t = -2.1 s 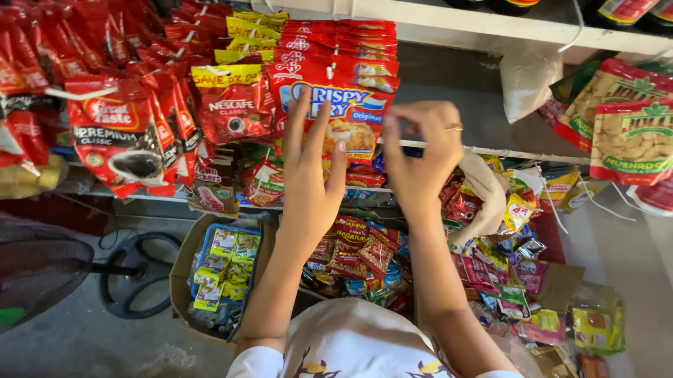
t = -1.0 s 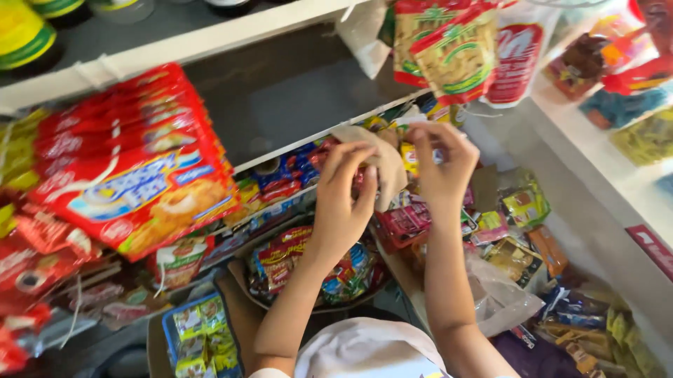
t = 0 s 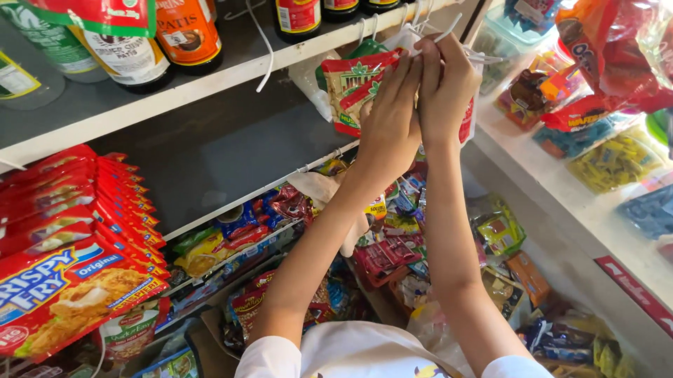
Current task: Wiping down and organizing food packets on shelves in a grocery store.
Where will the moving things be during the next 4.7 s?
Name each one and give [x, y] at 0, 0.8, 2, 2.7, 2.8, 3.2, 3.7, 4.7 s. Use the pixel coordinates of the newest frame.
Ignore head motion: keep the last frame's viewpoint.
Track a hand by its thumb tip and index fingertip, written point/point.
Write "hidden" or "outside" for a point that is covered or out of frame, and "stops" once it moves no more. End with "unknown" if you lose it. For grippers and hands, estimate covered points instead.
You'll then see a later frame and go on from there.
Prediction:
red and yellow Jolly mushroom pouch: [376, 97] [396, 105] [434, 95] [437, 79] [444, 74] [429, 88] [430, 86] [213, 170]
left hand: [414, 106]/[414, 58] [379, 109]/[361, 84] [410, 102]/[399, 88] [402, 83]/[389, 61] [405, 80]/[391, 62] [398, 93]/[388, 70] [400, 86]/[387, 59] [205, 182]/[200, 180]
right hand: [431, 42]/[430, 46] [428, 90]/[425, 80] [477, 79]/[475, 58] [487, 60]/[491, 34] [494, 50]/[496, 26] [472, 45]/[459, 51] [472, 19]/[468, 34] [230, 164]/[230, 150]

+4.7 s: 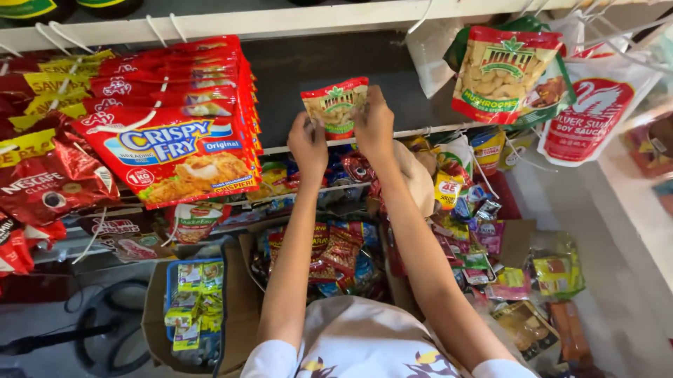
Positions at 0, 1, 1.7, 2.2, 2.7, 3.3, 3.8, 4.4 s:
red and yellow Jolly mushroom pouch: [338, 109] [362, 115] [362, 115] [362, 115] [362, 115] [362, 115] [362, 115] [302, 90]
red and yellow Jolly mushroom pouch: [503, 73] [510, 76] [593, 82] [622, 70] [625, 78] [352, 124] [337, 115] [308, 113]
left hand: [321, 119]/[317, 116] [479, 92]/[468, 66] [569, 88]/[564, 79] [593, 68]/[581, 58] [604, 75]/[603, 60] [331, 126]/[328, 123] [332, 120]/[307, 90] [306, 128]/[270, 109]
right hand: [350, 110]/[357, 96] [575, 64]/[576, 50] [664, 27]/[655, 42] unknown

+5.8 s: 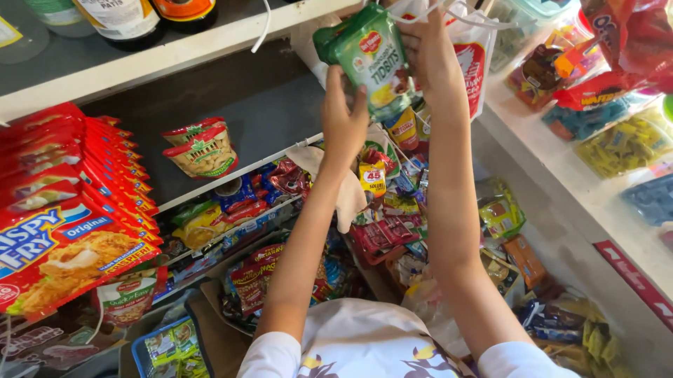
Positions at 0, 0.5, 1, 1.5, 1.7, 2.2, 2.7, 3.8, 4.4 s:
green pineapple tidbits pouch: [374, 65] [398, 77] [442, 53] [430, 38] [327, 89] [256, 132] stops
green pineapple tidbits pouch: hidden [352, 48] [352, 48] [352, 48] [352, 48] [352, 48] [352, 48] [389, 61] [454, 40]
left hand: [365, 85]/[353, 71] [378, 96]/[363, 67] [417, 64]/[404, 33] [402, 59]/[380, 19] [313, 95]/[304, 75] [237, 131]/[235, 124] [300, 109]/[291, 95] [372, 77]/[357, 58] [418, 58]/[398, 28]
right hand: [429, 8]/[396, 28] outside/[414, 29] unknown

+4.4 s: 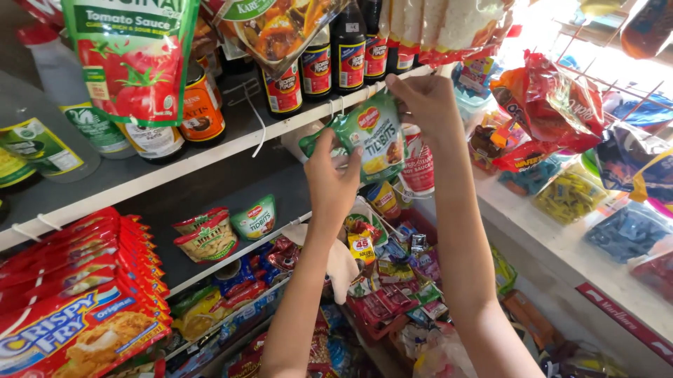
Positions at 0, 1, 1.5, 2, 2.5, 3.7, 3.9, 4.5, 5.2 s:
green pineapple tidbits pouch: [373, 139] [318, 157] [255, 210] [250, 209] [251, 183] stops
green pineapple tidbits pouch: [313, 144] [313, 144] [313, 144] [313, 144] [313, 144] [360, 139] [363, 136] [349, 126] [246, 218]
left hand: [362, 148]/[344, 131] [304, 175]/[291, 161] [239, 221]/[235, 218] [236, 210]/[230, 198] [257, 196]/[252, 185] [332, 141]/[327, 137] [333, 138]/[327, 133] [318, 131]/[315, 128] [228, 214]/[224, 218]
right hand: [394, 76]/[393, 92] [343, 143]/[345, 116] [263, 213]/[270, 196] [257, 201]/[269, 192] [288, 182]/[285, 176] [385, 63]/[382, 101] [370, 68]/[388, 101] [363, 61]/[378, 79] [262, 199]/[261, 194]

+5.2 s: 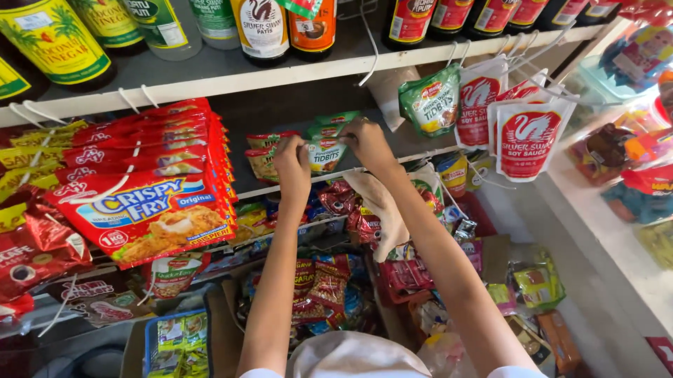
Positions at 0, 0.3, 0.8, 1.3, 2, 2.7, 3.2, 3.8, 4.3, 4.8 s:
green pineapple tidbits pouch: [431, 103] [431, 103] [431, 103] [431, 103] [431, 103] [459, 115] [498, 102] [528, 86] [528, 96] [416, 147]
left hand: [306, 145]/[302, 147] [300, 143]/[299, 145] [301, 143]/[300, 144] [303, 160]/[301, 137] [387, 127]/[382, 118] [425, 110]/[416, 106] [457, 95]/[445, 96] [480, 77]/[467, 79] [496, 80]/[482, 80] [380, 130]/[370, 131]
right hand: [341, 141]/[342, 135] [337, 138]/[337, 132] [336, 134]/[336, 128] [325, 159]/[321, 128] [458, 103]/[457, 106] [487, 80]/[485, 82] [563, 4]/[535, 56] [550, 11]/[555, 38] [548, 21]/[561, 46] [437, 133]/[448, 110]

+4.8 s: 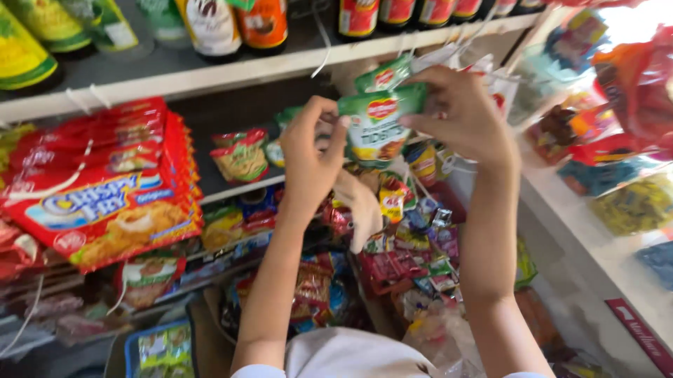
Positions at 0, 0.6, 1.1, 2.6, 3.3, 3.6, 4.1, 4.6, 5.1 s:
green pineapple tidbits pouch: [379, 126] [318, 145] [310, 138] [311, 133] stops
green pineapple tidbits pouch: [383, 77] [383, 77] [383, 77] [381, 84] [393, 89] [395, 93] [394, 88] [405, 90] [410, 109]
left hand: [346, 115]/[336, 116] [298, 138]/[295, 137] [293, 134]/[289, 134] [365, 87]/[354, 76] [372, 83]/[369, 84] [380, 77]/[378, 76] [363, 69]/[372, 65] [395, 70]/[393, 66] [406, 80]/[404, 71]
right hand: [401, 115]/[410, 92] [342, 133]/[341, 126] [324, 138]/[326, 113] [410, 65]/[408, 59] [449, 26]/[415, 47] [437, 47]/[429, 56] [435, 55]/[428, 64] [431, 63]/[427, 70] [425, 62]/[425, 45]

